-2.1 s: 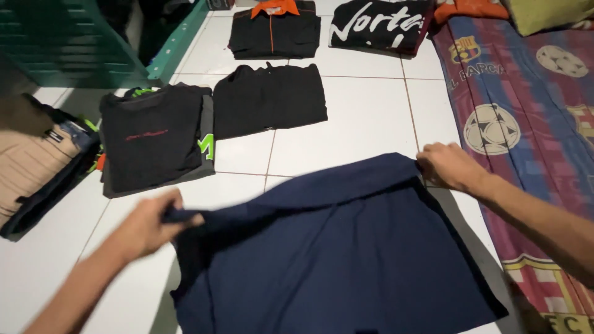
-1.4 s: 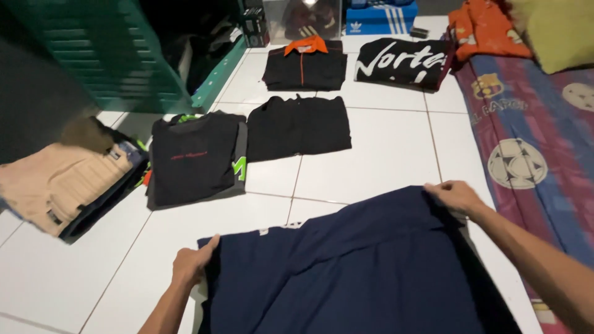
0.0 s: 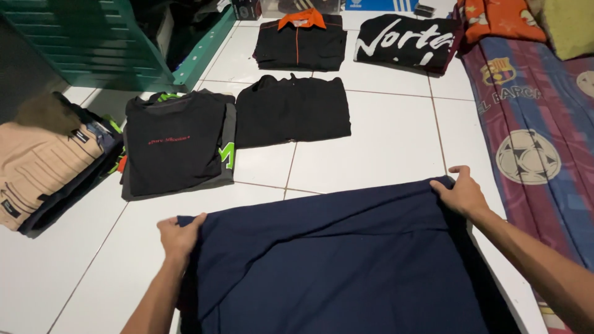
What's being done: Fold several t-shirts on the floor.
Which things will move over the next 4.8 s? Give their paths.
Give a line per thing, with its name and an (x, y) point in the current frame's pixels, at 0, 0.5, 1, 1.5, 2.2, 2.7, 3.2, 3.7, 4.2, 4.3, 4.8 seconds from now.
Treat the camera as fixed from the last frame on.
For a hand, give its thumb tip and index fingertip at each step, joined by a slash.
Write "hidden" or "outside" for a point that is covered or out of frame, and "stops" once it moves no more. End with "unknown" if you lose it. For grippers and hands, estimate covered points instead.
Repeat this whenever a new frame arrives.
navy blue printed t-shirt: (334, 269) (341, 289) (344, 295) (348, 302) (344, 283) (347, 287) (337, 282) (346, 287) (347, 309) (349, 313) (342, 317)
left hand: (200, 213)/(182, 221) (243, 268)/(236, 260) (259, 273)/(251, 245) (249, 312)/(260, 285) (197, 240)/(188, 252) (218, 237)/(202, 226) (291, 227)/(274, 202) (242, 225)/(223, 206) (210, 300)/(211, 293) (212, 305)/(212, 300) outside/(221, 305)
right hand: (433, 183)/(457, 171) (391, 246)/(382, 232) (397, 243)/(388, 229) (400, 245)/(390, 232) (465, 206)/(470, 209) (443, 208)/(442, 191) (357, 215)/(362, 188) (414, 205)/(421, 178) outside/(243, 329) outside/(248, 330) (268, 301)/(264, 289)

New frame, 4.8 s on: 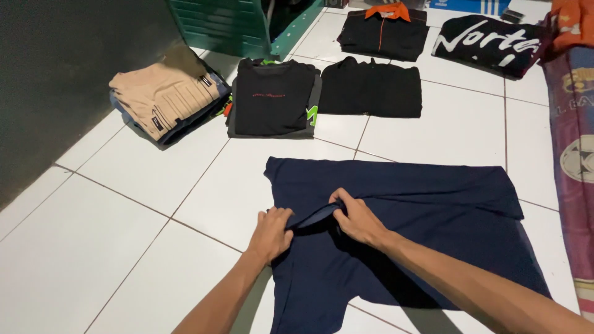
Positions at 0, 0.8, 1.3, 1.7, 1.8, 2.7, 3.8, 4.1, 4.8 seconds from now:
navy blue printed t-shirt: (390, 237) (391, 232) (387, 230) (384, 230) (382, 227) (364, 224) (374, 210) (371, 204) (372, 200)
left hand: (291, 235)/(293, 216) (284, 175)/(277, 179) (299, 188)/(298, 172) (308, 189)/(302, 166) (305, 184)/(301, 162) (364, 283)/(372, 271) (353, 212)/(349, 212) (354, 199)/(349, 201) (360, 203)/(352, 191)
right hand: (337, 210)/(334, 203) (331, 173)/(335, 167) (308, 190)/(310, 171) (378, 187)/(382, 167) (404, 184)/(410, 163) (478, 323)/(472, 298) (519, 242)/(516, 233) (509, 229)/(513, 221) (507, 224)/(515, 212)

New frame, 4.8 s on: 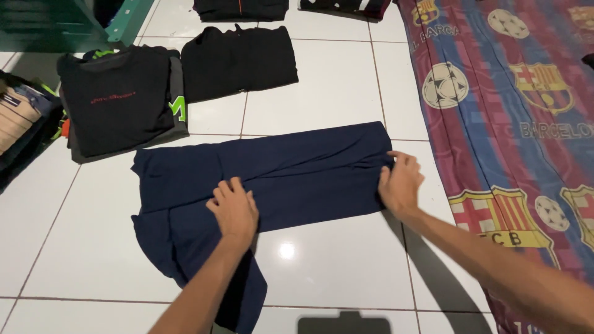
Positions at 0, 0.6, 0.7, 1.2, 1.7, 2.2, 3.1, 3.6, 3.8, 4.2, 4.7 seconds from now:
navy blue printed t-shirt: (260, 187) (253, 190) (250, 192) (264, 195) (254, 186) (258, 187) (264, 211) (274, 211) (274, 208) (273, 209) (268, 211)
left hand: (249, 194)/(238, 184) (283, 216)/(273, 189) (265, 218)/(254, 192) (151, 273)/(158, 242) (146, 264)/(133, 258) (112, 212)/(113, 231) (147, 297)/(123, 311) (162, 225)/(154, 207) (153, 211)/(150, 211) (171, 219)/(148, 219) (132, 209)/(120, 204)
right hand: (384, 169)/(388, 155) (355, 190)/(358, 165) (356, 192)/(357, 166) (257, 282)/(229, 281) (166, 189)/(157, 183) (167, 152)/(175, 151) (198, 265)/(201, 215) (187, 197)/(195, 197) (202, 195)/(209, 185) (194, 201)/(206, 187) (188, 205)/(209, 188)

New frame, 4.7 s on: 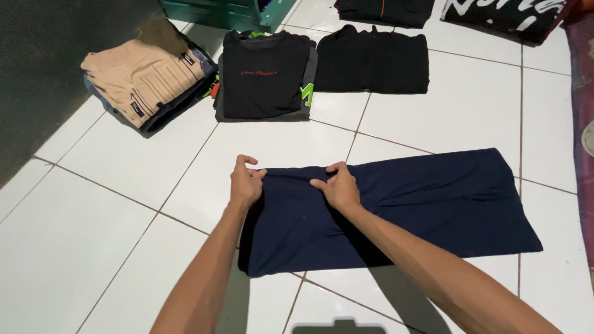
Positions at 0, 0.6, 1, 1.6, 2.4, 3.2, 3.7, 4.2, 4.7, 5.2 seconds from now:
navy blue printed t-shirt: (382, 213) (381, 217) (352, 204) (352, 196) (347, 199) (327, 205) (331, 203) (331, 199) (331, 203) (347, 244)
left hand: (261, 171)/(254, 164) (302, 209)/(282, 186) (287, 186)/(272, 158) (351, 194)/(341, 164) (495, 302)/(510, 270) (385, 258)/(376, 227) (418, 261)/(408, 224) (445, 260)/(421, 218) (413, 301)/(425, 264) outside
right hand: (310, 183)/(331, 173) (321, 213)/(318, 187) (400, 192)/(403, 167) (441, 208)/(454, 182) (488, 198)/(500, 192) (397, 169)/(406, 168) (416, 184)/(413, 176) (404, 192)/(396, 169) (412, 202)/(413, 171) (441, 265)/(426, 221)

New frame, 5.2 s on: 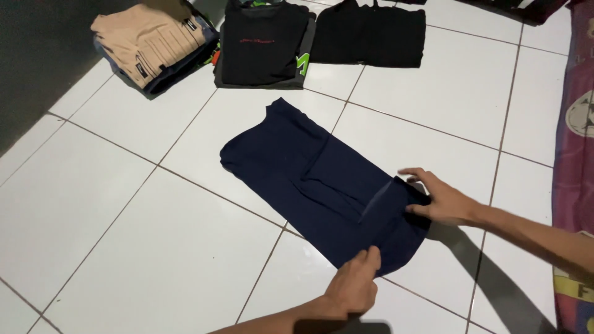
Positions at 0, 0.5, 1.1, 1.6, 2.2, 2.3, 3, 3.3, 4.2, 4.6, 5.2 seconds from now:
navy blue printed t-shirt: (325, 187) (317, 173) (285, 157) (284, 149) (281, 149) (280, 147) (286, 168) (330, 161) (387, 180) (389, 184) (392, 188)
left hand: (366, 282)/(374, 266) (350, 249)/(350, 254) (243, 156)/(234, 153) (232, 147)/(222, 148) (239, 131)/(227, 127) (264, 138)/(250, 122) (259, 154)/(241, 163) (328, 119)/(316, 123) (355, 137)/(332, 125) (352, 155)/(337, 153) (371, 182)/(339, 172)
right hand: (407, 210)/(399, 172) (414, 191)/(399, 178) (301, 114)/(301, 99) (293, 104)/(294, 89) (276, 110)/(275, 89) (275, 131)/(272, 110) (292, 152)/(306, 125) (339, 126)/(326, 133) (434, 168)/(440, 184) (446, 169)/(454, 172) (438, 143)/(444, 136)

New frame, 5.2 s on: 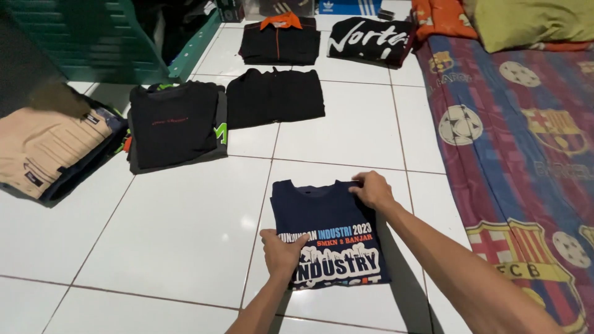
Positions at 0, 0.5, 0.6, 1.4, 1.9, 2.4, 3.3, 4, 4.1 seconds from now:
navy blue printed t-shirt: (328, 234) (325, 230) (328, 231) (328, 228) (326, 229) (330, 225) (305, 243) (206, 216) (182, 179)
left hand: (307, 236)/(277, 234) (272, 218)/(274, 237) (265, 207)/(261, 212) (272, 187)/(272, 185) (268, 181)/(268, 194) (288, 192)/(278, 189) (263, 225)/(253, 226) (163, 200)/(159, 201) (133, 156)/(128, 156)
right hand: (352, 183)/(355, 176) (346, 172)/(348, 172) (343, 173)/(343, 169) (353, 170)/(351, 171) (348, 165)/(348, 169) (343, 180)/(364, 173) (330, 208)/(343, 201) (240, 185)/(244, 174) (219, 145)/(225, 134)

